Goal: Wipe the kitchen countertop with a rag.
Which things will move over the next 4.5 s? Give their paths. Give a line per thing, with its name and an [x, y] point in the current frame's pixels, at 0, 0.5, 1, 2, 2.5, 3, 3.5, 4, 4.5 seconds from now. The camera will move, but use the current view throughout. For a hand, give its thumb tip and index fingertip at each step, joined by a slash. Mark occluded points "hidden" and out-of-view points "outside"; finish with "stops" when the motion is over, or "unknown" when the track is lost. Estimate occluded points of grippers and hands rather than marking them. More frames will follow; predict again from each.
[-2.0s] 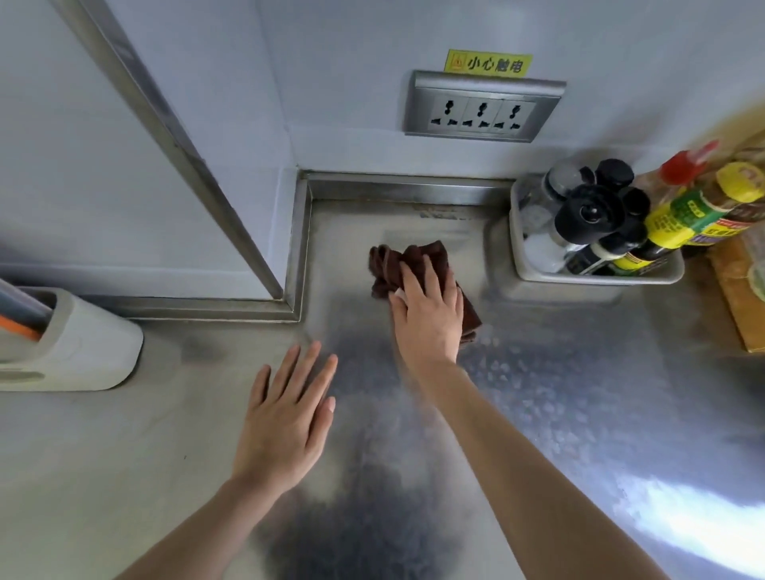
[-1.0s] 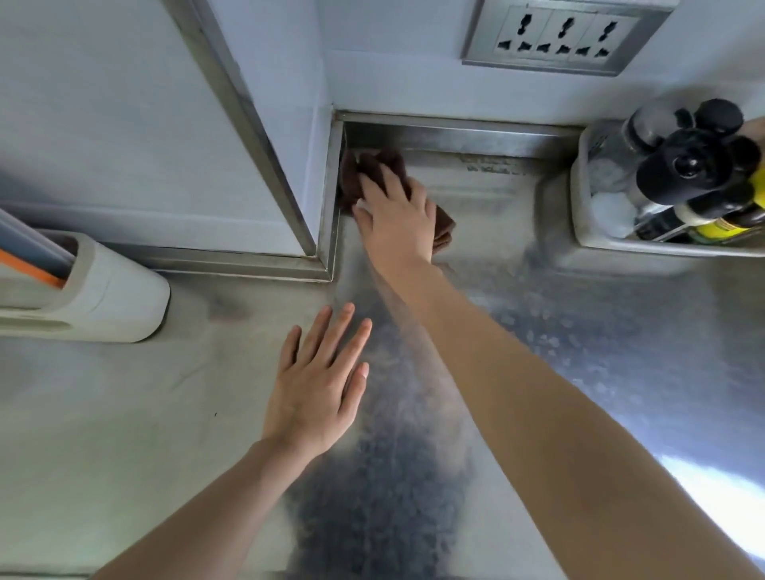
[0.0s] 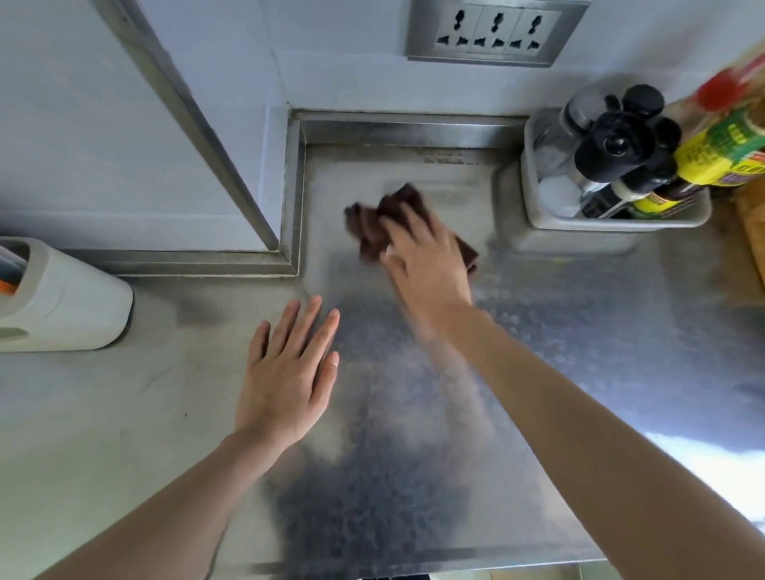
dark brown rag: [404, 230] [449, 260] [536, 272] [613, 416] [637, 462] [656, 471] [630, 476] [692, 424] [679, 317]
left hand: [330, 352]/[331, 314] [332, 346]/[329, 313] [329, 351]/[329, 314] [452, 423]/[439, 367] [459, 429]/[442, 365] [459, 427]/[440, 367] [532, 427]/[516, 373] [620, 404]/[597, 361] [625, 394]/[595, 358]
right hand: [388, 250]/[386, 219] [425, 273]/[432, 246] [513, 280]/[525, 253] [589, 418]/[600, 388] [618, 472]/[612, 432] [647, 493]/[636, 447] [623, 521]/[620, 467] [687, 454]/[660, 413] [671, 338]/[652, 312]

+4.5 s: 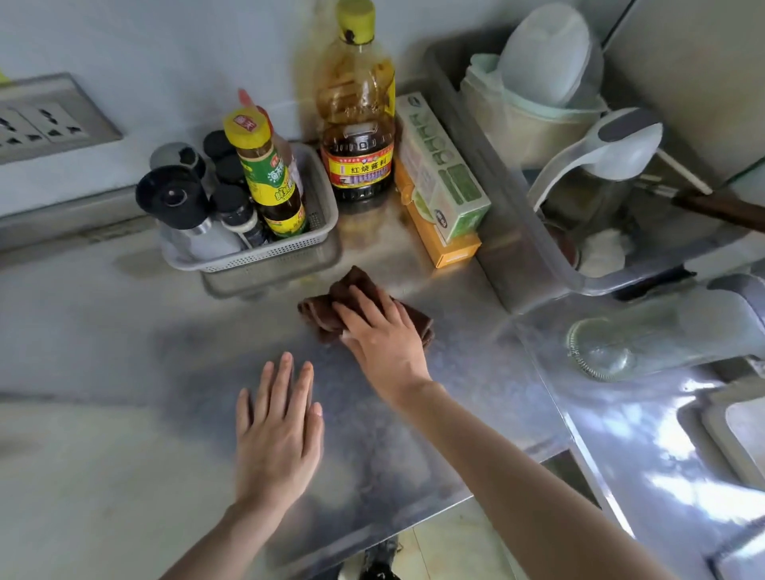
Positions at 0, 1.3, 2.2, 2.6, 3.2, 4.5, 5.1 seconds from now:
dark brown rag: [359, 311] [487, 427] outside outside outside outside outside
left hand: [311, 403]/[303, 373] [347, 415]/[343, 379] outside/[634, 559] outside outside outside outside
right hand: [347, 334]/[342, 312] [475, 446]/[476, 403] outside outside outside outside outside

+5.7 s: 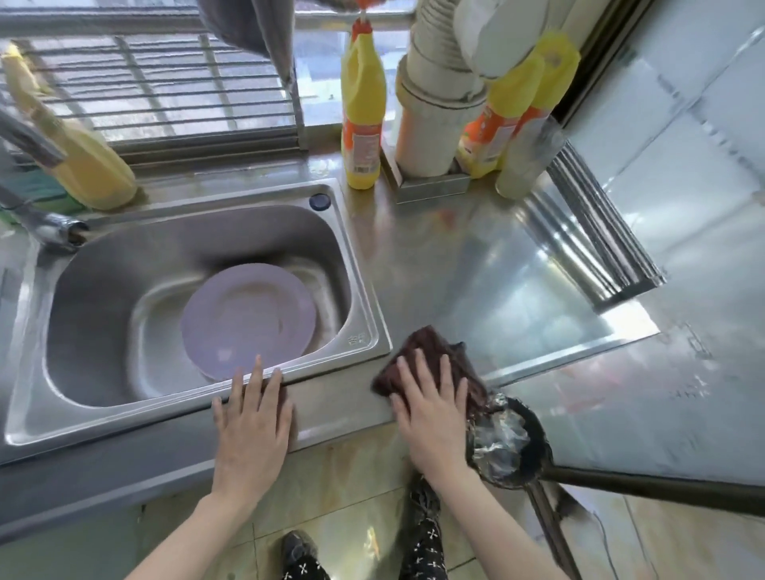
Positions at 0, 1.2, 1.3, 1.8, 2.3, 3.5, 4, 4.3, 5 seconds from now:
dark brown rag: [428, 373] [563, 298] [549, 308] [543, 287] [539, 265] [494, 234] [448, 244] [420, 241] [418, 251]
left hand: [288, 403]/[278, 382] [476, 311]/[453, 290] [478, 308]/[453, 291] [474, 312]/[452, 287] [472, 313]/[453, 287] [413, 297]/[388, 280] [386, 294]/[366, 279] [378, 300]/[367, 282] [361, 315]/[357, 297]
right hand: [392, 395]/[400, 367] [526, 307]/[535, 283] [521, 331]/[521, 301] [512, 306]/[511, 277] [509, 279]/[507, 255] [482, 255]/[467, 238] [438, 267]/[421, 256] [397, 259]/[390, 246] [410, 274]/[393, 264]

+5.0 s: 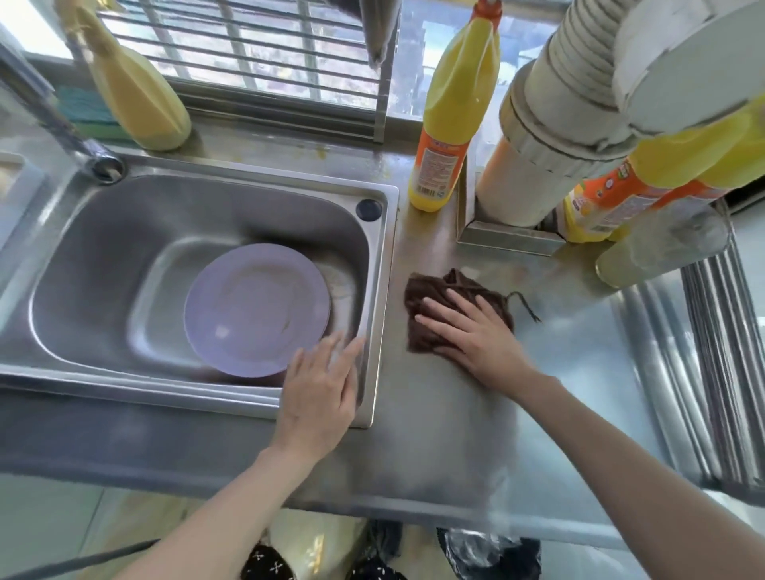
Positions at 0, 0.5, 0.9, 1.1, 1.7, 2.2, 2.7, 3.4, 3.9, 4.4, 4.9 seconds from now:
dark brown rag: [454, 313] [474, 418] [510, 462] [447, 486] [243, 493] [242, 316] [342, 148] [284, 150] [354, 159] [228, 136] [223, 136]
yellow spray bottle: [134, 90] [134, 90] [134, 90] [134, 90] [134, 90] [134, 90] [134, 90] [134, 90] [136, 82] [116, 59] [81, 30]
left hand: [350, 370]/[358, 341] [324, 445]/[318, 405] [304, 464]/[304, 415] [258, 466]/[264, 425] [202, 408]/[223, 386] [233, 295]/[210, 292] [252, 152]/[248, 139] [204, 190]/[211, 176] [183, 96]/[95, 77] [147, 68]/[73, 44] [114, 37]/[34, 8]
right hand: [431, 340]/[421, 315] [453, 455]/[436, 420] [459, 461]/[474, 430] [392, 494]/[405, 457] [258, 447]/[240, 438] [236, 315]/[255, 282] [366, 147]/[365, 128] [246, 158]/[260, 147] [319, 161]/[341, 156] [186, 153]/[197, 150] [178, 144]/[186, 129]

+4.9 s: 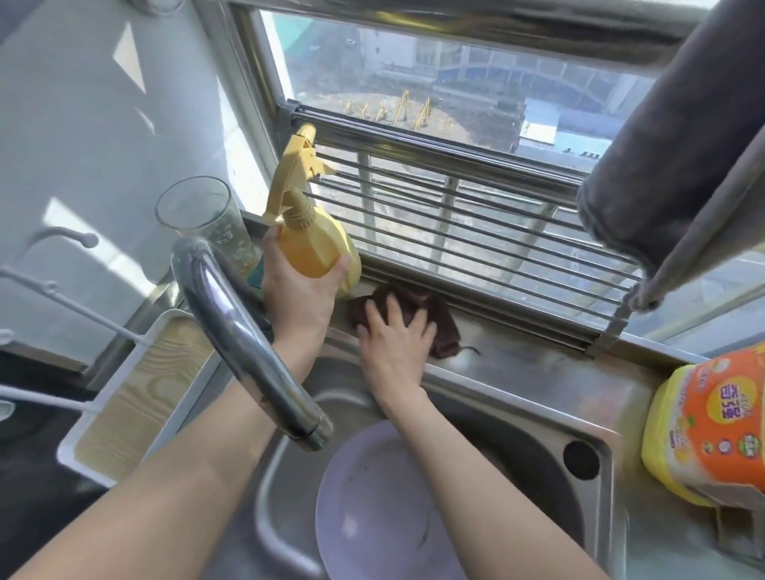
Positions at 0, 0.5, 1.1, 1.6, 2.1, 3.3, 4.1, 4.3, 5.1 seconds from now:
dark brown rag: [406, 319] [496, 356] [583, 388] [561, 377] [602, 466] outside outside [17, 564] outside
yellow spray bottle: [313, 233] [353, 269] [365, 283] stops
left hand: [347, 252]/[282, 220] [384, 286]/[329, 249] [415, 376]/[352, 329] [415, 433]/[390, 388] [415, 497]/[404, 447] outside outside outside outside/[41, 525]
right hand: [361, 326]/[369, 304] [458, 369]/[458, 350] [550, 377]/[558, 365] [528, 390]/[530, 374] [566, 490]/[569, 474] outside [73, 570]/[41, 563] [82, 529]/[41, 524] outside/[109, 548]

